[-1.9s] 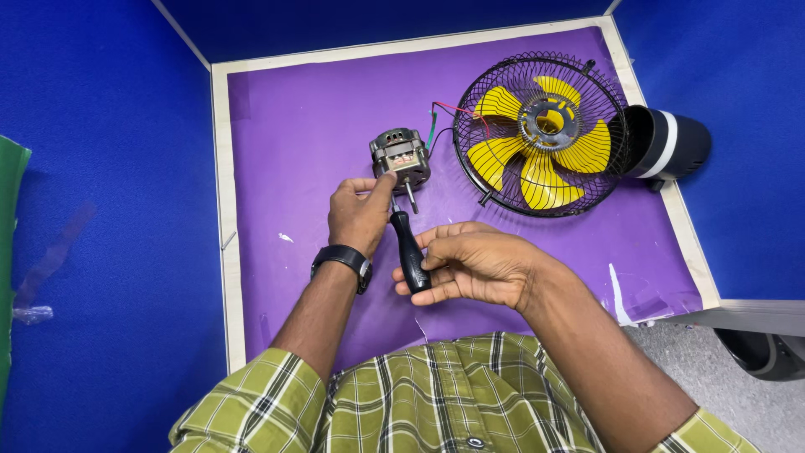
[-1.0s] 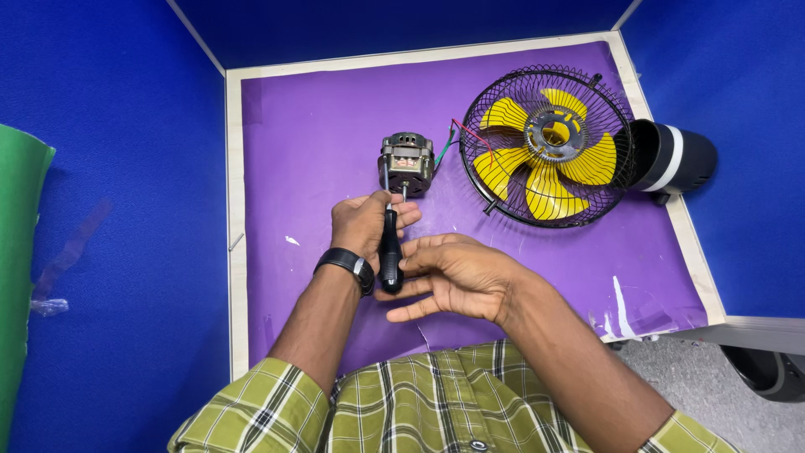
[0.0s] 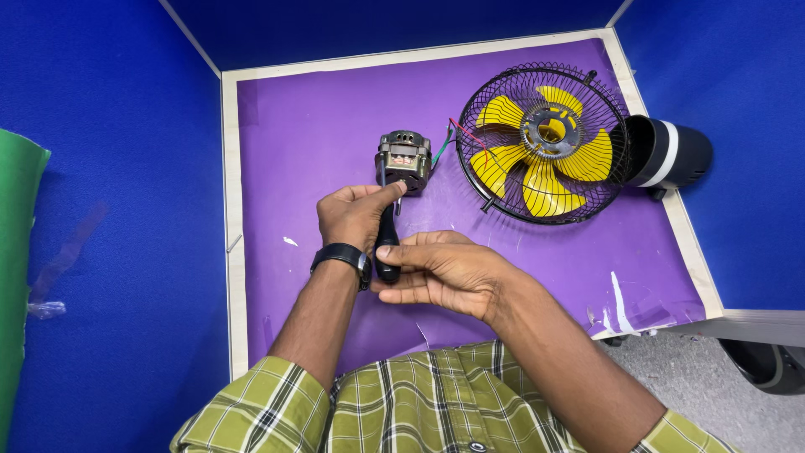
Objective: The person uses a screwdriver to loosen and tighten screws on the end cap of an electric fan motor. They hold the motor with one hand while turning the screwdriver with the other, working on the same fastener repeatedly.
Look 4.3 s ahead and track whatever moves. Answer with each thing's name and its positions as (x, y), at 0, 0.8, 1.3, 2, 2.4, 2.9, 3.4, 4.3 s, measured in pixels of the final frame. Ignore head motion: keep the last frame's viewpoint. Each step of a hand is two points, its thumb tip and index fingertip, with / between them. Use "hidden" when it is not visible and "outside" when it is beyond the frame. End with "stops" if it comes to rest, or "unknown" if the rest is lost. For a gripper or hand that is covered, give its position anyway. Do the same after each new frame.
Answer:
left hand: (399, 185)/(386, 196) (384, 188)/(385, 195) (393, 188)/(383, 196) (383, 180)/(385, 187) (385, 182)/(378, 192) (386, 183)/(378, 193) (388, 180)/(380, 191) (398, 179)/(386, 194)
right hand: (390, 249)/(382, 258) (399, 242)/(382, 243) (385, 247)/(383, 256) (391, 243)/(378, 240) (390, 237)/(387, 243) stops

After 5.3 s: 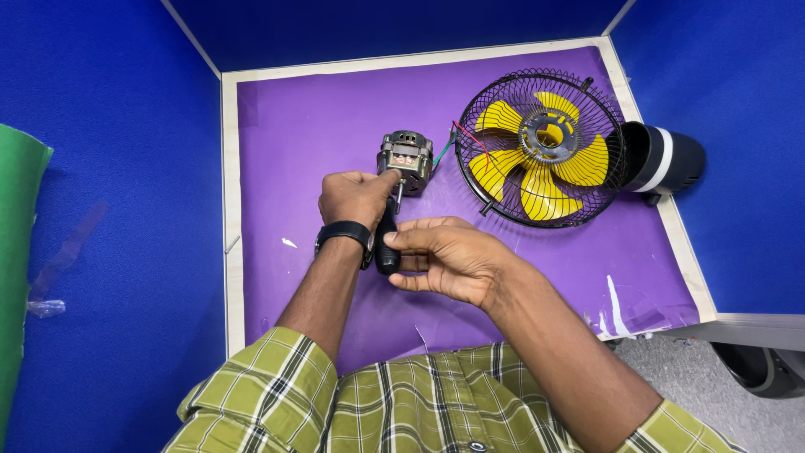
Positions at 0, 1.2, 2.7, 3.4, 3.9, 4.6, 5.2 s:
black-handled screwdriver: (387, 220) (395, 216) (397, 213) (396, 211) (395, 208) (398, 206) (403, 202)
metal fan motor with wires: (405, 161) (410, 160) (416, 152) (415, 155) (415, 153) (421, 154) (422, 151)
left hand: (393, 175)/(385, 192) (404, 177)/(386, 191) (398, 164)/(402, 190) (393, 164)/(398, 183) (395, 167)/(398, 188) (406, 168)/(393, 198) (411, 170)/(398, 185)
right hand: (393, 236)/(387, 238) (393, 231)/(390, 237) (409, 228)/(398, 230) (399, 222)/(397, 225) (404, 223)/(392, 221) (395, 220)/(393, 225) (394, 217)/(396, 221)

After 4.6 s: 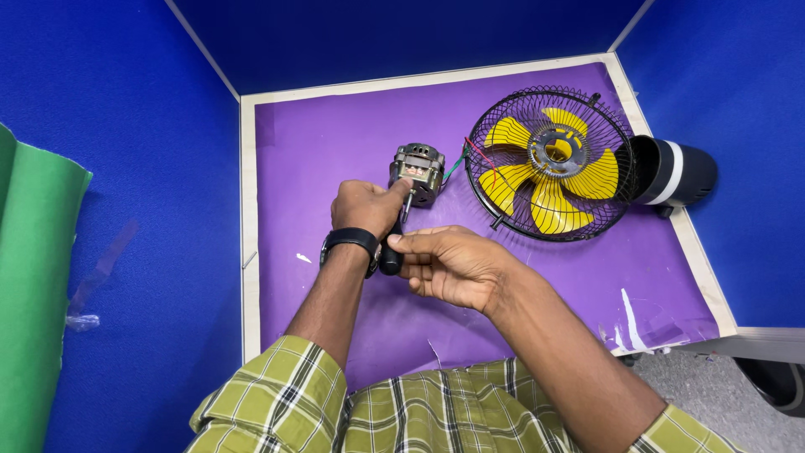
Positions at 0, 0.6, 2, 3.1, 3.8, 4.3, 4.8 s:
black-handled screwdriver: (396, 225) (400, 221) (391, 204) (387, 211) (389, 212) (403, 201) (395, 203)
metal fan motor with wires: (418, 174) (419, 172) (416, 165) (416, 163) (418, 157) stops
left hand: (404, 188)/(391, 217) (408, 190)/(396, 204) (395, 171)/(386, 188) (390, 173)/(393, 190) (394, 173)/(394, 192) (412, 174)/(394, 186) (399, 161)/(397, 180)
right hand: (392, 240)/(391, 244) (392, 236)/(394, 240) (396, 212)/(394, 211) (395, 219)/(389, 217) (400, 219)/(396, 216) (394, 210)/(391, 212) (401, 212)/(395, 213)

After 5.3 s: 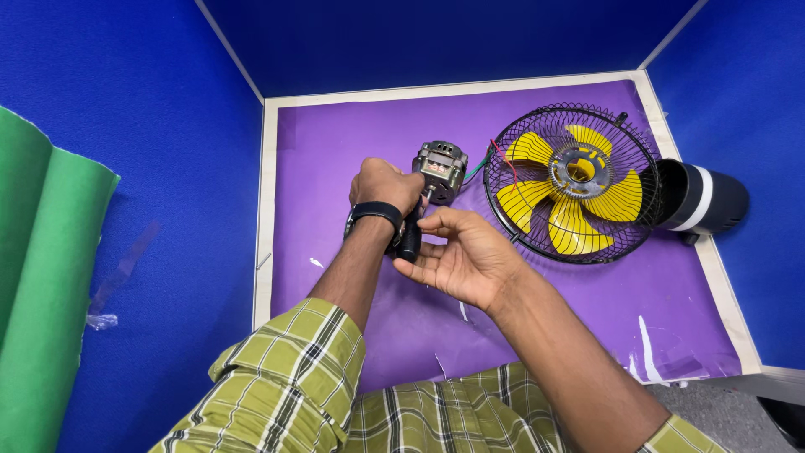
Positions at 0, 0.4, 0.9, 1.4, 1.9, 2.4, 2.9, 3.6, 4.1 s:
black-handled screwdriver: (413, 218) (412, 217) (415, 218) (443, 233) (472, 237) (469, 238) (475, 262) (470, 273) (469, 277)
metal fan motor with wires: (439, 171) (443, 170) (443, 169) (447, 178) (447, 179) (444, 179) (447, 200) (438, 209) (439, 210)
left hand: (415, 182)/(414, 191) (417, 179)/(411, 199) (407, 168)/(421, 130) (421, 173)/(428, 156) (424, 186)/(419, 174) (442, 216)/(410, 148) (453, 230)/(432, 190) (441, 233)/(409, 204) (444, 235)/(406, 202)
right hand: (427, 226)/(424, 217) (420, 225)/(409, 229) (420, 229)/(409, 238) (429, 256)/(437, 254) (471, 255)/(478, 246) (467, 262)/(479, 257) (478, 288)/(480, 285) (480, 318)/(502, 301) (483, 295)/(485, 304)

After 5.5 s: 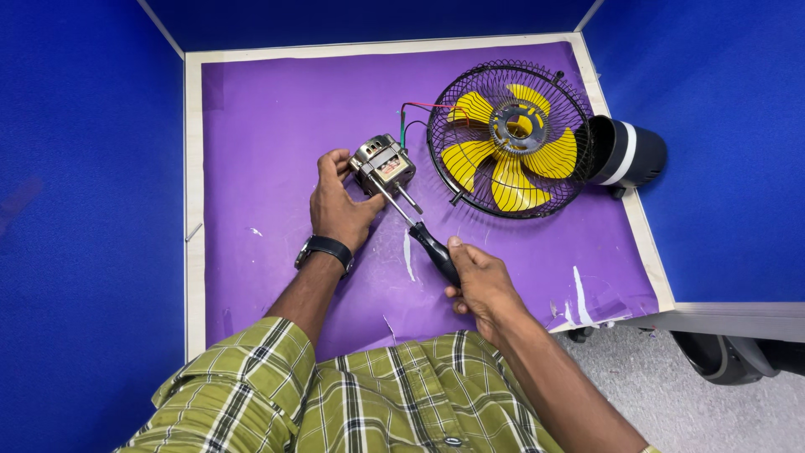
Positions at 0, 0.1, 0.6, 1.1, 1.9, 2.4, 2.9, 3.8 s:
left hand: (393, 194)/(344, 153) (394, 190)/(342, 155) (389, 193)/(345, 160) (390, 195)/(346, 162) (406, 221)/(418, 216) (411, 222)/(422, 214) (420, 213)/(419, 217) (415, 203)/(409, 206)
right hand: (451, 238)/(438, 261) (458, 233)/(460, 255) (457, 247)/(449, 260) (440, 261)/(461, 246) (471, 228)/(442, 275) (445, 245)/(440, 268) (445, 243)/(446, 259) (436, 253)/(453, 241)

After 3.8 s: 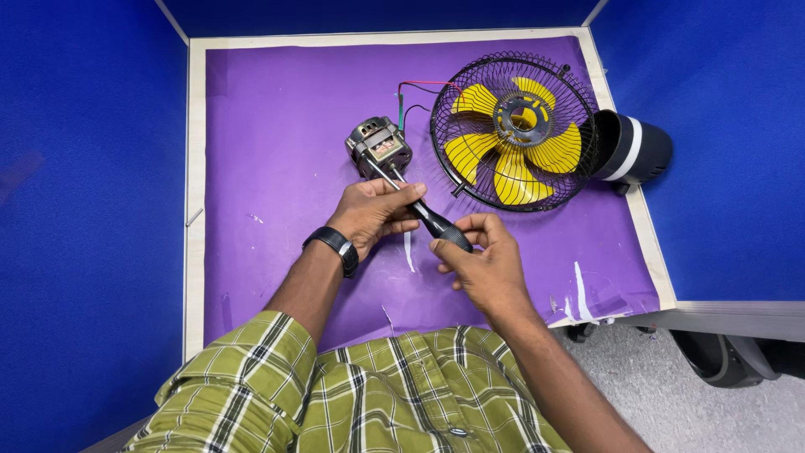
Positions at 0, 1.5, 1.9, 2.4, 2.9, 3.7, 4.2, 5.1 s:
black-handled screwdriver: (420, 208) (412, 200) (415, 200) (414, 197) (410, 194) (417, 190) (419, 187) (420, 182)
left hand: (418, 191)/(411, 195) (406, 181)/(409, 184) (407, 182)/(409, 188) (406, 178)/(408, 184) (403, 171)/(404, 186) (405, 175)/(411, 182) (408, 175)/(417, 178) (405, 173)/(414, 168)
right hand: (438, 242)/(455, 230) (438, 225)/(438, 241) (427, 234)/(454, 217) (429, 223)/(444, 224) (426, 228)/(449, 217) (418, 214)/(469, 187) (449, 197)/(443, 216) (448, 193)/(443, 216)

